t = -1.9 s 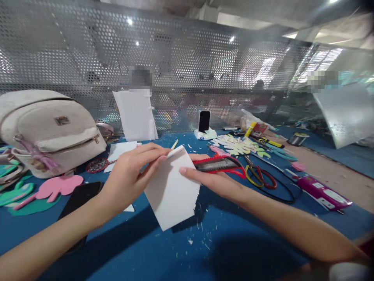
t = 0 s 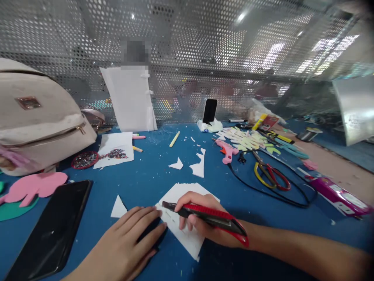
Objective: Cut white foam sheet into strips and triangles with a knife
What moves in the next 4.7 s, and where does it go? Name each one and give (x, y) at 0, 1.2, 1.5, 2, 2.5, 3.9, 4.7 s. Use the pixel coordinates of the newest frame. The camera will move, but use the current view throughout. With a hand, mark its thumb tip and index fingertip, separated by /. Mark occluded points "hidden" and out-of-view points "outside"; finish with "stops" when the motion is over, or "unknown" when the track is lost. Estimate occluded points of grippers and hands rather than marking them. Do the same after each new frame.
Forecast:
white foam sheet: (190, 217) (187, 209) stops
red utility knife: (207, 219) (203, 232) (207, 231) (209, 231) (212, 236) stops
right hand: (187, 223)/(176, 213) (187, 236)/(177, 224) (192, 232)/(180, 223) (193, 233)/(182, 225) (195, 236)/(182, 226) (193, 238)/(183, 226) (201, 244)/(190, 234)

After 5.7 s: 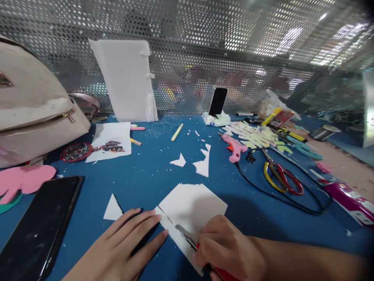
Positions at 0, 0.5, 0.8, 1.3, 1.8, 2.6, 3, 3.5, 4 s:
white foam sheet: (191, 216) (191, 216) (191, 216) (191, 216) (191, 216) (188, 227) (188, 222) (186, 223) (203, 210)
red utility knife: (215, 269) (218, 269) (220, 270) (221, 267) (226, 271) (201, 217) stops
white foam strip: hidden hidden hidden hidden hidden hidden (179, 242) (179, 266) (181, 275)
left hand: (149, 245)/(168, 236) (149, 246)/(169, 235) (147, 244)/(169, 236) (151, 249)/(169, 235) (149, 248)/(169, 236) (154, 222)/(163, 218) (157, 218)/(162, 222) (139, 243)/(151, 243) (124, 251)/(148, 258)
right hand: (209, 273)/(199, 271) (216, 280)/(205, 276) outside/(208, 279) outside/(206, 273) outside/(208, 279) (183, 234)/(176, 200) (185, 230)/(177, 200) (186, 231)/(177, 201) (188, 226)/(180, 198)

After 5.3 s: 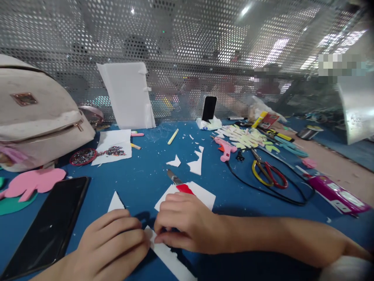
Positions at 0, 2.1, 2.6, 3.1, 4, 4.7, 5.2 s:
white foam strip: (169, 258) (173, 259) (169, 245) (161, 224) (155, 210) (156, 202) (156, 201)
right hand: (151, 247)/(161, 236) (162, 236)/(172, 236) (162, 226)/(168, 226) (161, 227)/(166, 223) (170, 266)/(175, 260) (176, 276)/(185, 272) (178, 262)/(184, 261)

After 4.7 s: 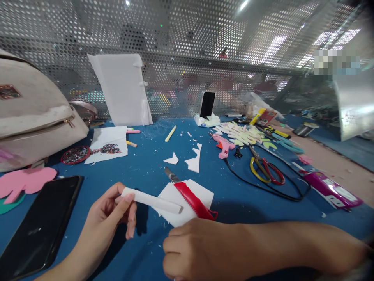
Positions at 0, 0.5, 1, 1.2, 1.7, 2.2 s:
right hand: (174, 278)/(183, 273) (175, 263)/(181, 262) (174, 276)/(181, 277) (176, 278)/(182, 278) (176, 211)/(178, 218) (194, 132)/(190, 134)

